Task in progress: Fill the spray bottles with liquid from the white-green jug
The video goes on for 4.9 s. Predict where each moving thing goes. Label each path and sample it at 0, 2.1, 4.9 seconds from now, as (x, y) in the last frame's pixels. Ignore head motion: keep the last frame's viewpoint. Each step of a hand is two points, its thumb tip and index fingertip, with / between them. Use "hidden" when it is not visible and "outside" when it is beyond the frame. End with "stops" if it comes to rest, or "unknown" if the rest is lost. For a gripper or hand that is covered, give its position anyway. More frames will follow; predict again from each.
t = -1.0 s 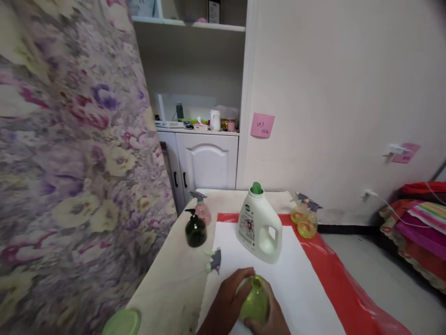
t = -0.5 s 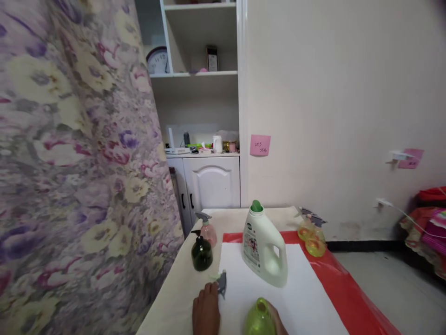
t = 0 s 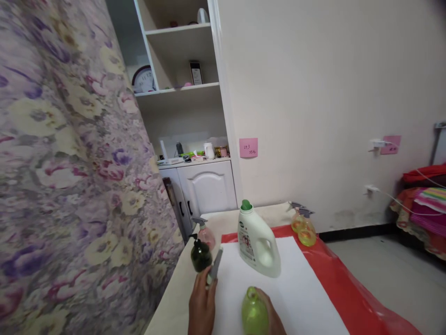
gray and light green trigger spray head: (215, 266) (231, 273) (228, 278)
left hand: (214, 281)/(212, 269) (238, 287)/(242, 281) (236, 292)/(240, 284)
right hand: outside/(255, 291) outside/(256, 295) (259, 294)/(248, 292)

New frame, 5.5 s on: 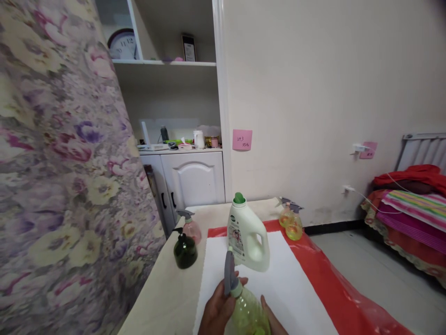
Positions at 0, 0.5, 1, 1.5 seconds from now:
yellow-green spray bottle body: (249, 315) (252, 310) (251, 302) (249, 301)
gray and light green trigger spray head: (230, 274) (237, 268) (244, 271) (245, 271)
left hand: (234, 293)/(238, 278) (245, 287)/(240, 272) (251, 285)/(243, 275) (245, 300)/(240, 279)
right hand: (262, 289)/(241, 294) (265, 297)/(256, 307) (260, 318)/(260, 290) (248, 309)/(256, 281)

